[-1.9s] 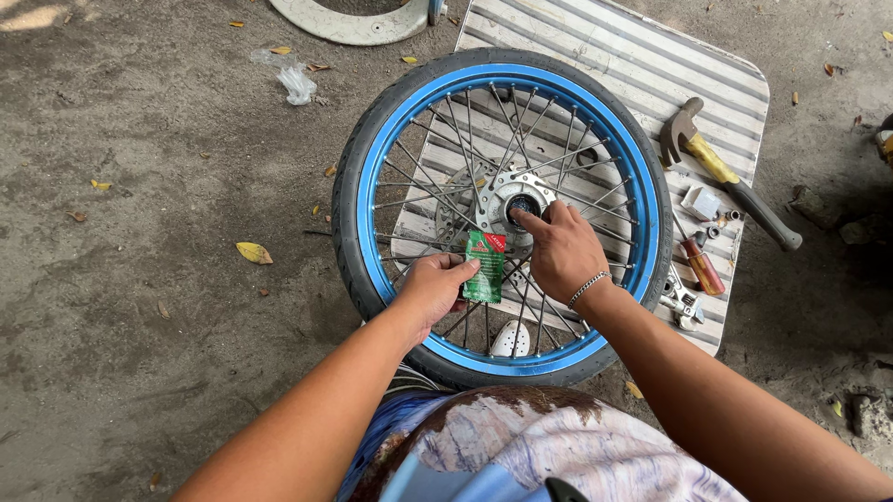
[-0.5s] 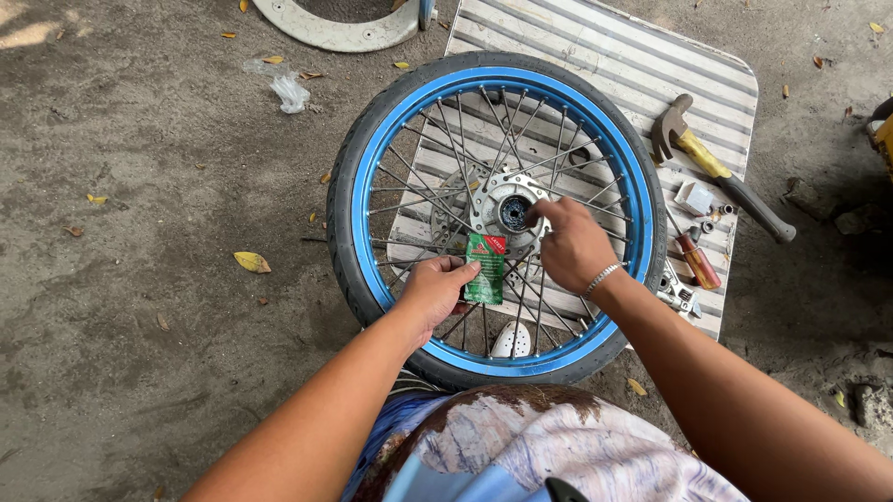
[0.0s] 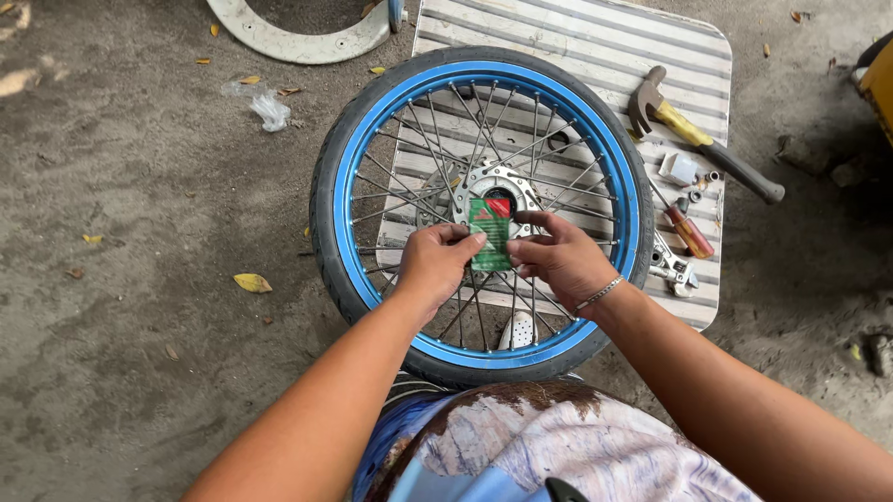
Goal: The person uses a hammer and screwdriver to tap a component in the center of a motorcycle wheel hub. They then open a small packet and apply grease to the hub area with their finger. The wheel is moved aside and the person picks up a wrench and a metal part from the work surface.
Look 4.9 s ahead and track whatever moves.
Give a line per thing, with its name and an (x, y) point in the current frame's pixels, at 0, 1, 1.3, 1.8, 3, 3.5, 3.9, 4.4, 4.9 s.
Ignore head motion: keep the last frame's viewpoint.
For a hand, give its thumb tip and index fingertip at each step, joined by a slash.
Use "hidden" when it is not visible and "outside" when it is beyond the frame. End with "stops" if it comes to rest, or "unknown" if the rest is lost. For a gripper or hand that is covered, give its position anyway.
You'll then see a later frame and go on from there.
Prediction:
green and red grease packet: (490, 234) (553, 234) (565, 234) (570, 237) (534, 262) (537, 262) (537, 259) (538, 250) (547, 242)
left hand: (483, 236)/(480, 242) (547, 248)/(540, 268) (569, 256)/(556, 271) (569, 250)/(551, 263) (535, 261)/(522, 269) (532, 255)/(519, 261) (530, 251)/(519, 252) (540, 241)/(525, 239) (541, 251)/(528, 258)
right hand: (515, 246)/(515, 221) (559, 251)/(567, 221) (569, 247)/(572, 220) (577, 248)/(585, 218) (540, 260)/(547, 227) (538, 263)/(551, 228) (541, 255)/(556, 222) (553, 242)/(567, 212) (572, 233)/(581, 195)

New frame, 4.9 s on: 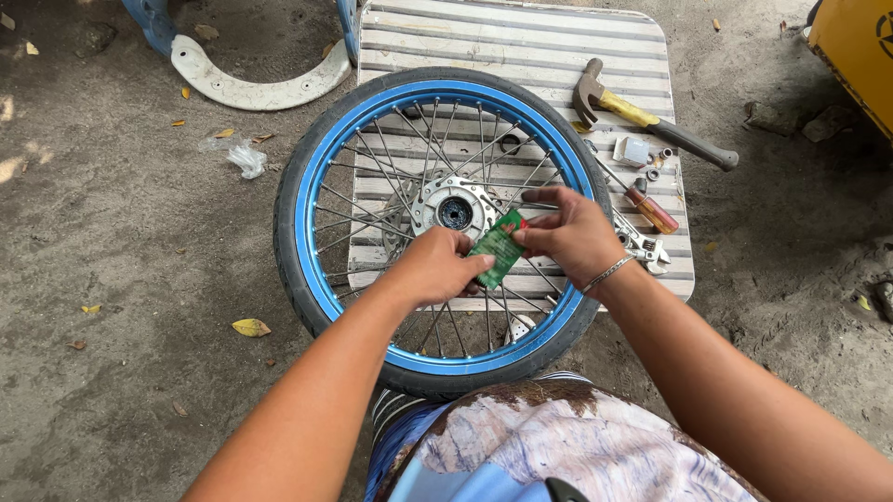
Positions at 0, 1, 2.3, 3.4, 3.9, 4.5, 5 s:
green and red grease packet: (498, 248) (500, 218) (498, 225) (503, 246) (504, 258) (503, 246) (493, 253)
left hand: (493, 258)/(485, 266) (493, 234)/(490, 255) (496, 243)/(489, 260) (501, 246)/(492, 282) (501, 253)/(487, 281) (497, 242)/(487, 250) (495, 253)/(487, 270)
right hand: (518, 236)/(524, 198) (506, 247)/(512, 214) (508, 240)/(519, 225) (507, 251)/(519, 227) (507, 255)/(517, 225) (505, 238)/(523, 225) (503, 246)/(516, 227)

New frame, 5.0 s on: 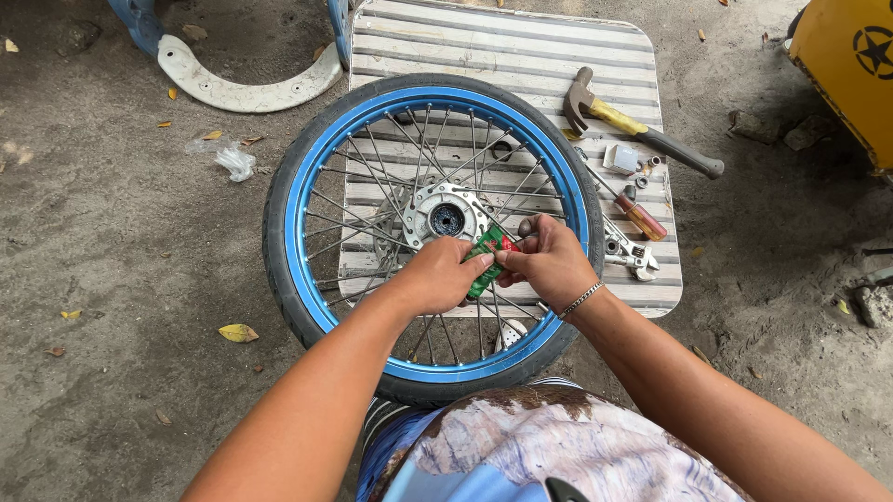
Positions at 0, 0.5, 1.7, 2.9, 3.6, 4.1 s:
green and red grease packet: (488, 261) (484, 261) (485, 242) (516, 254) stops
left hand: (490, 260)/(482, 277) (489, 255)/(485, 273) (489, 238)/(493, 227) (503, 244)/(493, 243) (502, 237)/(490, 238) (501, 237)/(491, 243)
right hand: (498, 254)/(511, 234) (498, 247)/(509, 226) (525, 238)/(527, 211) (516, 238)/(530, 197) (516, 233)/(529, 204) (515, 235)/(510, 218)

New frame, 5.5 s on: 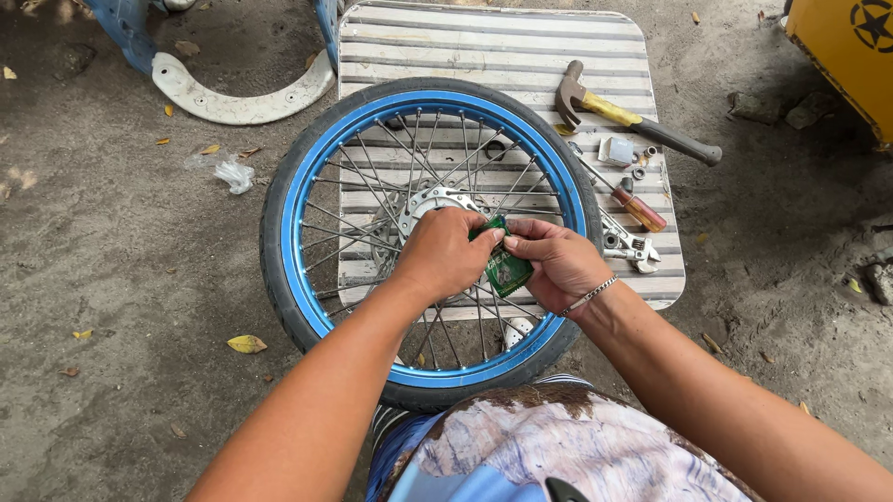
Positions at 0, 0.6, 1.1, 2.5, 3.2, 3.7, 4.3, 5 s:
green and red grease packet: (504, 258) (506, 253) (546, 211) (582, 142) stops
blue-rimmed motorcycle wheel: (431, 241) (431, 241) (431, 241) (408, 245) (394, 253) stops
left hand: (498, 235)/(489, 234) (498, 231)/(486, 231) (525, 218)/(518, 219) (425, 300)/(425, 298) (422, 302)/(422, 298) (418, 304)/(418, 301) (426, 303)/(424, 299) (420, 307)/(420, 306)
right hand: (512, 239)/(509, 227) (517, 234)/(512, 217) (599, 246)/(596, 214) (483, 262)/(458, 223) (464, 251)/(460, 239) (480, 237)/(453, 235) (467, 243)/(450, 233) (487, 239)/(453, 222)

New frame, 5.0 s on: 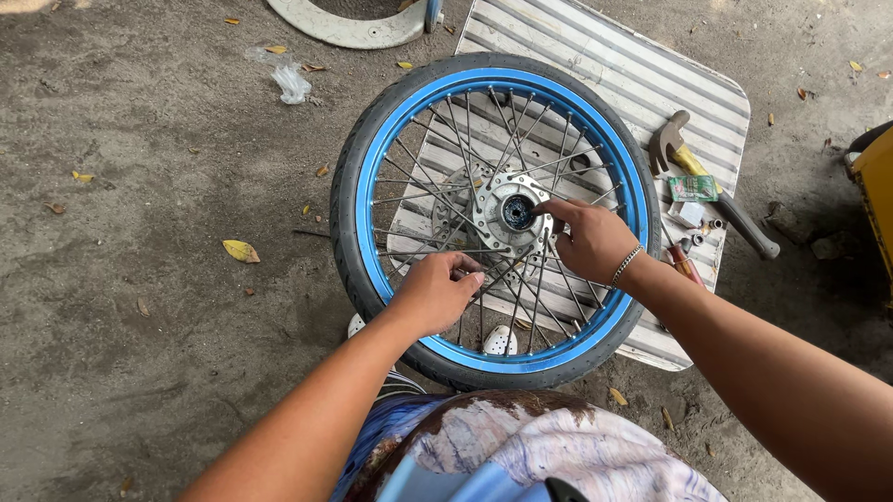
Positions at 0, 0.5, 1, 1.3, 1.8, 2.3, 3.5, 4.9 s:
left hand: (480, 278)/(475, 278) (483, 281)/(476, 279) (481, 283)/(474, 281) (479, 284)/(473, 282) (477, 287)/(471, 284) (478, 287)/(472, 286) (475, 287)/(469, 286) (467, 291)/(463, 290)
right hand: (566, 240)/(537, 211) (560, 240)/(531, 218) (538, 244)/(528, 225) (552, 237)/(531, 216) (536, 250)/(515, 221) (555, 238)/(528, 217) (533, 246)/(514, 210) (510, 245)/(510, 218)

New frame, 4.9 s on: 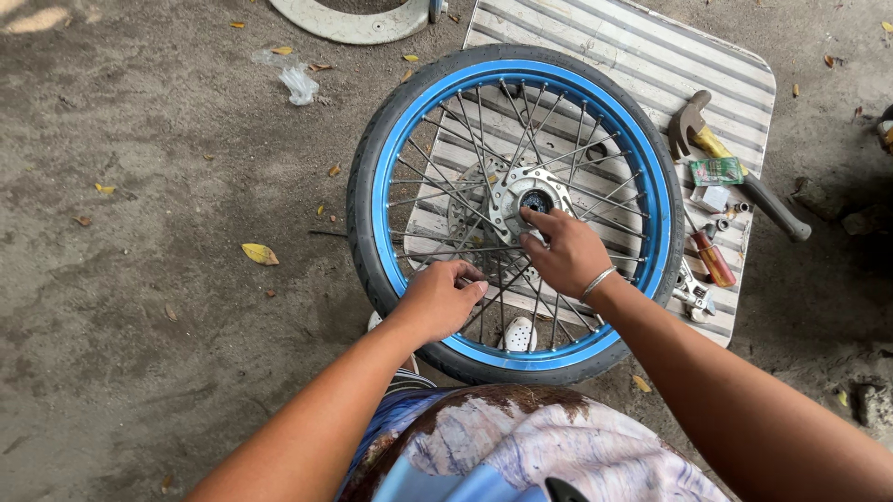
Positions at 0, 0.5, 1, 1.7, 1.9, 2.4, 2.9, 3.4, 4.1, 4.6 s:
blue-rimmed motorcycle wheel: (515, 215) (517, 216) (504, 221) (528, 236) (539, 244) (555, 252) (533, 240) (522, 214) (551, 242) (574, 260)
left hand: (484, 287)/(479, 285) (468, 277)/(465, 274) (471, 270)/(469, 268) (550, 294)/(539, 287) (585, 315)/(569, 303) (577, 333)/(550, 283) (521, 327)/(509, 290) (510, 341)/(505, 306) (601, 377)/(582, 342) (604, 398)/(577, 362)
right hand: (525, 238)/(525, 210) (551, 211)/(540, 200) (538, 215)/(533, 216) (607, 255)/(596, 244) (634, 278)/(622, 263) (639, 314)/(625, 288) (575, 325)/(578, 289) (595, 375)/(609, 337) (684, 352)/(675, 336) (673, 349)/(685, 360)

